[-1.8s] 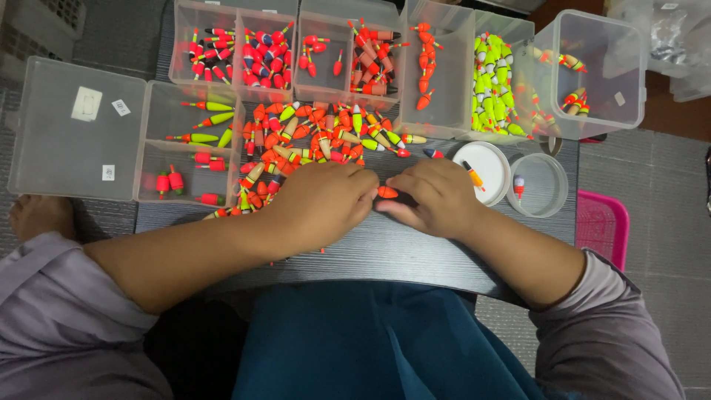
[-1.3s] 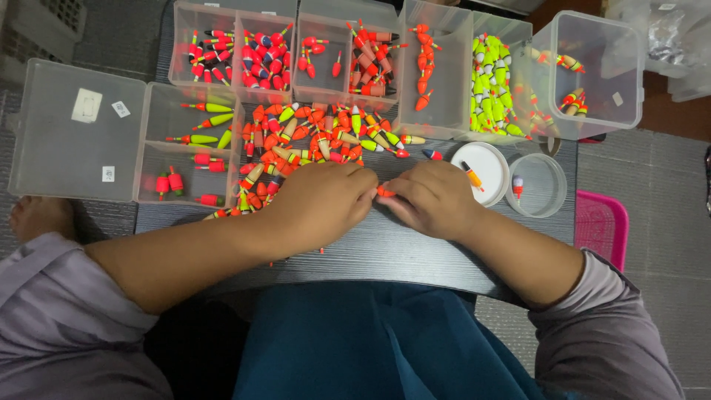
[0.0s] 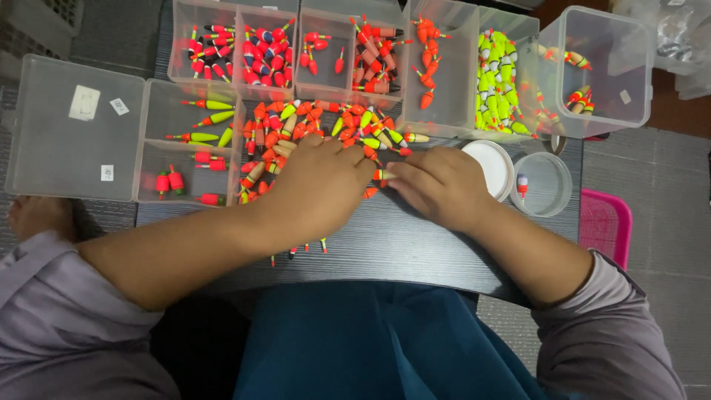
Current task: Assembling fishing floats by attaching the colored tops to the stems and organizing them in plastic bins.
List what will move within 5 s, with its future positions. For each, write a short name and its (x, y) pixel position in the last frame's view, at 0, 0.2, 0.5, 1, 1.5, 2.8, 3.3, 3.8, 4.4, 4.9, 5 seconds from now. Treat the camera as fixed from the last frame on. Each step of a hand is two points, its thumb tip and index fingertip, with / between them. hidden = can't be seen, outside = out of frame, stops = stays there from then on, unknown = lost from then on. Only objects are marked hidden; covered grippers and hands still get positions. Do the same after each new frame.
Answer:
tan float with orange top: (383, 174) (389, 181) stops
left hand: (357, 183)/(360, 173) (370, 184)/(363, 180) (376, 184)/(366, 183) (373, 184)/(367, 182) (371, 186)/(367, 183) (374, 186)/(364, 190) stops
right hand: (393, 181)/(389, 164) (397, 183)/(393, 168) (395, 187)/(395, 171) stops

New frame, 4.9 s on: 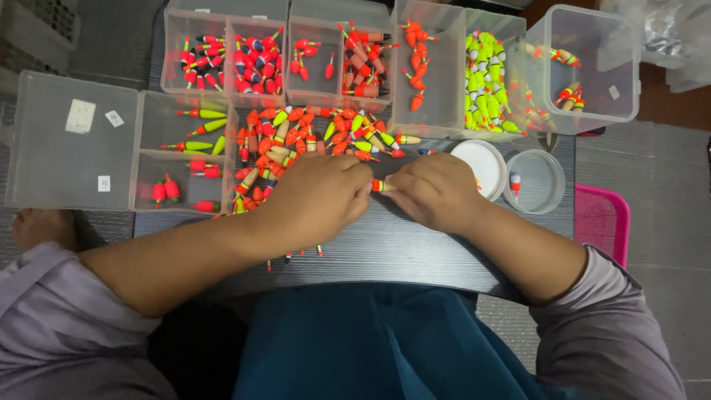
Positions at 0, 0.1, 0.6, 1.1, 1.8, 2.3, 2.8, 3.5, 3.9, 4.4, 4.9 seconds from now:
orange oval float: hidden hidden hidden (382, 180) hidden hidden hidden hidden (373, 163) (376, 155) (371, 163)
tan float with orange top: (383, 186) (384, 185) (577, 40) (595, 84) hidden hidden hidden hidden hidden hidden hidden
left hand: (365, 187)/(357, 190) (364, 186)/(358, 190) (495, 226)/(512, 184) outside outside (563, 288)/(574, 289) outside (634, 362)/(633, 342) (385, 172)/(370, 159) (377, 164)/(369, 165) (379, 167)/(370, 160)
right hand: (388, 189)/(388, 176) (388, 188)/(387, 174) (572, 65)/(597, 46) (380, 191)/(388, 161) (388, 175)/(394, 164) (388, 172)/(395, 163) (389, 173)/(394, 163) (383, 159)/(386, 140) (381, 171)/(377, 156) (385, 170)/(375, 159) (387, 167)/(380, 163)

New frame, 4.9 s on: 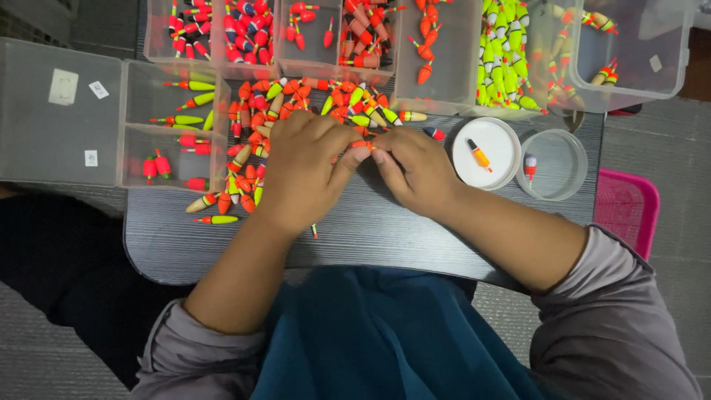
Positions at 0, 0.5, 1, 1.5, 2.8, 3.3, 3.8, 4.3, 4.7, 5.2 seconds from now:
orange oval float: (361, 146) (362, 145) (357, 151) hidden (363, 147) (363, 153) (367, 155) (405, 92) stops
orange oval float: hidden hidden hidden hidden hidden hidden hidden (365, 153) (371, 150) (378, 145)
left hand: (367, 151)/(359, 143) (369, 149)/(357, 139) (368, 154)/(365, 138) (365, 152)/(357, 136) (374, 153)/(362, 130) (365, 157)/(355, 141) (377, 144)/(365, 143) (364, 136)/(362, 124) (359, 154)/(364, 137) (365, 147)/(366, 138)
right hand: (377, 151)/(371, 146) (376, 150)/(368, 145) (370, 158)/(368, 152) (372, 155)/(369, 152) (375, 153)/(373, 147) (378, 154)/(374, 147) (385, 156)/(382, 144) (429, 104)/(447, 82) (368, 162)/(364, 150) (379, 153)/(385, 139)

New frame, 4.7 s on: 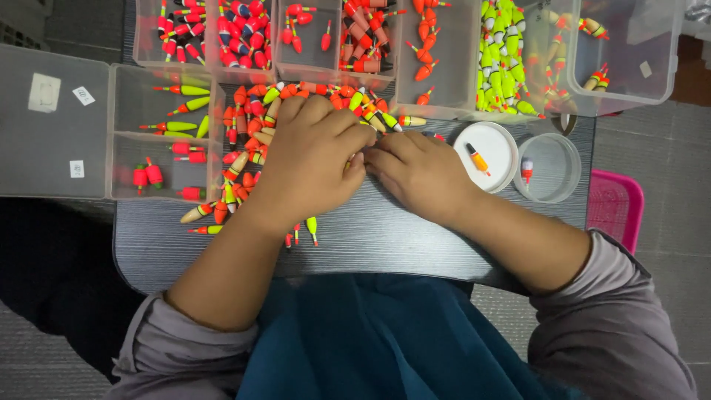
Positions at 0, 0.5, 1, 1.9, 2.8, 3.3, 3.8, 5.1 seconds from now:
orange oval float: (377, 153) (384, 148) (386, 148) (387, 149) (388, 149) (390, 151) (393, 154) (389, 149)
right hand: (372, 165)/(367, 153) (383, 155)/(390, 142) (382, 156)/(393, 133) (385, 154)/(390, 135) (385, 158)/(391, 138) (386, 160)/(392, 137) (385, 162)/(391, 142) (382, 164)/(390, 140)

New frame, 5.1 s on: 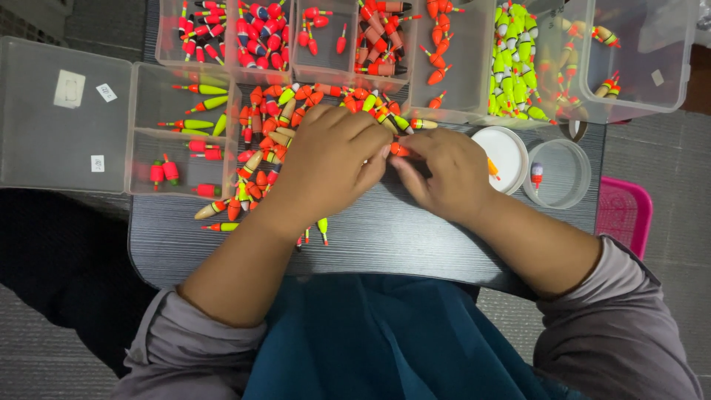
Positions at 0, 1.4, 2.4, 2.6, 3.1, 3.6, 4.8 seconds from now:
orange oval float: (400, 150) (438, 80) stops

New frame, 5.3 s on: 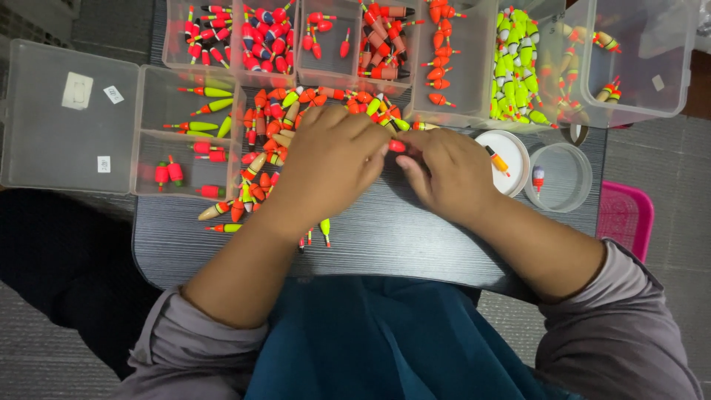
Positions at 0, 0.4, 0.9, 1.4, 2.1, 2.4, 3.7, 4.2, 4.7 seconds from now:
red oval float: (397, 146) (373, 100) (336, 31) stops
left hand: (383, 151)/(384, 142) (310, 83)/(320, 60) (361, 120)/(371, 93) (369, 145)/(373, 130) (397, 155)/(390, 138) (393, 148)/(384, 136) (399, 158)/(390, 136) stops
right hand: (399, 157)/(403, 134) (390, 161)/(393, 141) (388, 159)/(391, 142) (380, 159)/(384, 140) (400, 154)/(396, 150) (399, 154)/(397, 149) (400, 157)/(402, 153) stops

